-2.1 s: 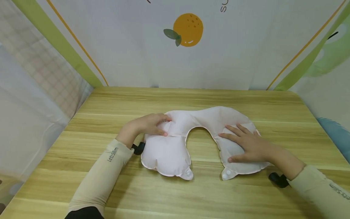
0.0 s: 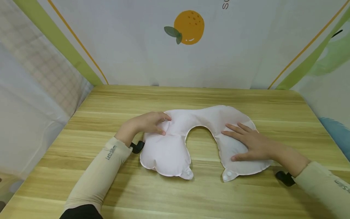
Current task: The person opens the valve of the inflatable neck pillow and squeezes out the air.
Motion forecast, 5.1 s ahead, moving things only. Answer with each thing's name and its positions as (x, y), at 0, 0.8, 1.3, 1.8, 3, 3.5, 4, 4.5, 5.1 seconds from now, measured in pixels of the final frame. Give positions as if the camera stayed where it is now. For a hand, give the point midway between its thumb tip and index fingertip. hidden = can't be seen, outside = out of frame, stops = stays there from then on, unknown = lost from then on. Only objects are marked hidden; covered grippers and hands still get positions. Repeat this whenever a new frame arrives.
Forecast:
right hand: (224, 145) (223, 146) (222, 149) (221, 150) (211, 126) unknown

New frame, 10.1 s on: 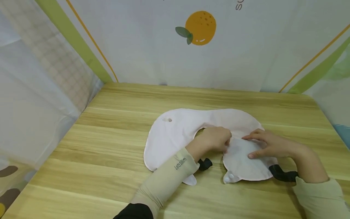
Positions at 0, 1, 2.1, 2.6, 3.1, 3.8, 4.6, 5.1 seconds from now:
left hand: (224, 148) (235, 141) (227, 137) (234, 136) (227, 137) (223, 133) (226, 130) (225, 129)
right hand: (243, 149) (246, 137) (242, 135) (242, 132) (241, 132) (240, 131) (235, 130) (236, 129)

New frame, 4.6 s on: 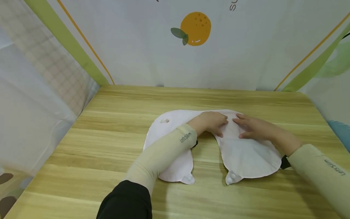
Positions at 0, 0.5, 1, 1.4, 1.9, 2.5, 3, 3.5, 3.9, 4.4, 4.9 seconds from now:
pale pink inflatable neck pillow: (200, 113) (200, 113) (200, 113) (201, 114) (201, 114) (202, 116) (202, 116) (203, 116) (203, 118) stops
left hand: (223, 129) (222, 129) (223, 130) (231, 130) (227, 131) (219, 129) (215, 127) (215, 127) (214, 125) (218, 127) (211, 126)

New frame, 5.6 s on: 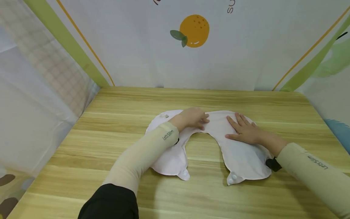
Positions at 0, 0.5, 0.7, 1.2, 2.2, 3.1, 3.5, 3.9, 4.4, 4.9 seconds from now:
left hand: (205, 126) (201, 126) (201, 126) (200, 125) (195, 126) (186, 126) (181, 125) (179, 125) (180, 125) (188, 124)

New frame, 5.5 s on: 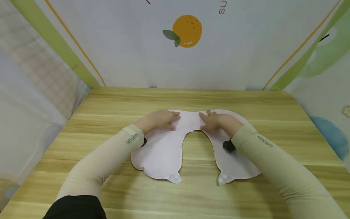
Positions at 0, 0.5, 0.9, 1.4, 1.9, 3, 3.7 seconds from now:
left hand: (175, 124) (168, 123) (165, 123) (168, 122) (169, 124) (156, 123) (164, 139)

